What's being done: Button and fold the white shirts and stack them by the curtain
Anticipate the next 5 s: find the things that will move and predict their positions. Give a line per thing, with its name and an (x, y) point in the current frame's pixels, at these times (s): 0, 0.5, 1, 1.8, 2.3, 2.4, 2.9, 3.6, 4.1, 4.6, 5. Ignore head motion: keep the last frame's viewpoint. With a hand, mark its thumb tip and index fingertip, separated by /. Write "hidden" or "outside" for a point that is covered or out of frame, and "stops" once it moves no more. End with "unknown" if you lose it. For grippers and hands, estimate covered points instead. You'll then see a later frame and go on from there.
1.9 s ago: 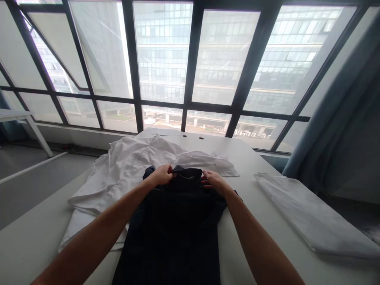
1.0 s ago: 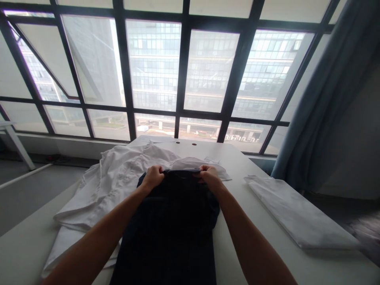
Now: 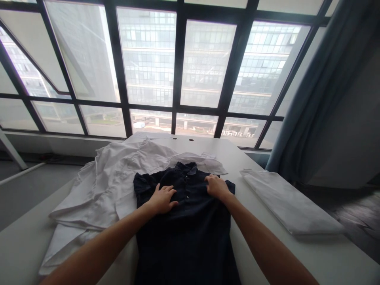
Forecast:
navy short-sleeved shirt: (184, 226) (184, 223) (185, 215) (185, 217) (187, 220) (186, 220) (186, 222) (187, 220) (186, 219) (184, 215) (184, 223)
left hand: (178, 200)/(177, 191) (182, 198)/(180, 196) (186, 184)/(186, 187) (187, 183)/(184, 187) (191, 188)/(189, 192) (184, 184)/(183, 188) (186, 194)/(185, 197) (189, 182)/(187, 187) (187, 181)/(189, 183) (173, 170)/(171, 170) (165, 181)/(166, 179)
right hand: (208, 186)/(205, 182) (188, 186)/(188, 189) (189, 185)/(191, 188) (189, 187)/(191, 191) (190, 189)/(189, 190) (193, 185)/(193, 189) (189, 181)/(192, 186) (190, 180)/(189, 183) (189, 182)/(191, 185) (206, 175)/(205, 177) (225, 195)/(228, 196)

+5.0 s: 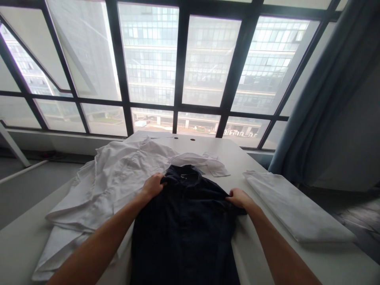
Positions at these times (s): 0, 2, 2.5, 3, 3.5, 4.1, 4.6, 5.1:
navy short-sleeved shirt: (184, 228) (104, 211) stops
white long-sleeved shirt: (294, 207) hidden (192, 221) (186, 230) (200, 226) (199, 231) (201, 229) (193, 231)
right hand: (227, 198)/(231, 199) (202, 206)/(198, 196) (209, 210)/(208, 195) (197, 210)/(189, 206) (252, 222)/(252, 223) (218, 266)/(212, 262) outside/(246, 271) (252, 186)/(252, 180)

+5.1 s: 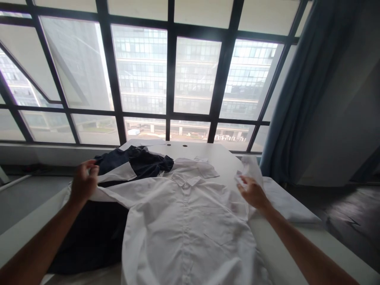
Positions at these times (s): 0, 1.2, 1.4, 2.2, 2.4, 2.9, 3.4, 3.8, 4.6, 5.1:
white long-sleeved shirt: (187, 234) (185, 220) (184, 219) (185, 230) (185, 229) (186, 227) (185, 226) (187, 227) (184, 232) (186, 233)
left hand: (112, 165)/(116, 164) (175, 174)/(173, 178) (172, 176)/(170, 177) (177, 194)/(175, 192) (178, 191)/(175, 189) (170, 178)/(166, 182) (174, 180)/(169, 170) (178, 193)/(181, 180) (181, 201)/(181, 204) (183, 203)/(184, 205)
right hand: (237, 184)/(237, 180) (192, 185)/(193, 181) (198, 186)/(198, 184) (196, 177)/(197, 182) (196, 181)/(198, 180) (201, 179)/(201, 180) (197, 175)/(198, 177) (180, 209)/(189, 211) (183, 199)/(187, 204) (182, 199)/(186, 205)

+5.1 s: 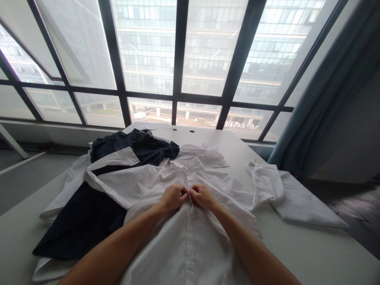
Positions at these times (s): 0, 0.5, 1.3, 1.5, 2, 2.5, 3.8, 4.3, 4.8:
white long-sleeved shirt: (189, 226) (188, 227) (187, 240) (186, 243) (188, 242) (190, 228) (132, 180) (123, 180) (105, 188)
left hand: (188, 194)/(188, 196) (187, 192)/(188, 195) (187, 194)/(184, 196) (188, 211)/(182, 212) (179, 206)/(181, 208) (145, 186)/(141, 177) unknown
right hand: (187, 191)/(191, 197) (190, 191)/(192, 195) (191, 217)/(195, 226) (191, 216)/(193, 223) (193, 216)/(194, 221) (237, 189)/(242, 183) (179, 169)/(184, 160) (214, 147)/(216, 139) (254, 184)/(260, 179)

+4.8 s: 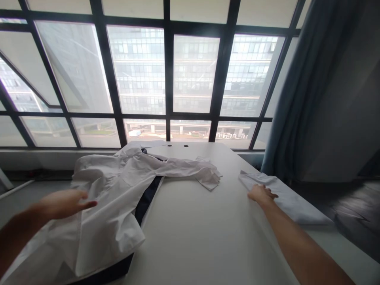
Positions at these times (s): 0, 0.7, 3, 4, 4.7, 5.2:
white long-sleeved shirt: (104, 210) (98, 207) (94, 184) stops
white long-sleeved shirt: (285, 199) (234, 217) (175, 238) (175, 242) (182, 248) (180, 244)
left hand: (100, 201)/(93, 205) (148, 206)/(149, 195) unknown
right hand: (248, 192)/(252, 187) (207, 207)/(211, 207) (207, 222)/(208, 219) (190, 250)/(184, 236) (260, 187)/(264, 191) (198, 229)/(195, 216)

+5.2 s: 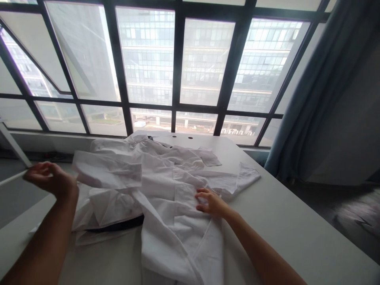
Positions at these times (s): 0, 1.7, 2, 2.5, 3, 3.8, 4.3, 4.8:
white long-sleeved shirt: (181, 218) (189, 213) (189, 215) (186, 215) (187, 216) (192, 213) (120, 183) (122, 175)
right hand: (198, 210)/(195, 199) (194, 194)/(197, 197) (182, 197)/(184, 198) (182, 189)/(186, 194) (190, 191)/(191, 194) (232, 188)/(237, 192) (206, 151)/(212, 158) (180, 172)/(183, 163)

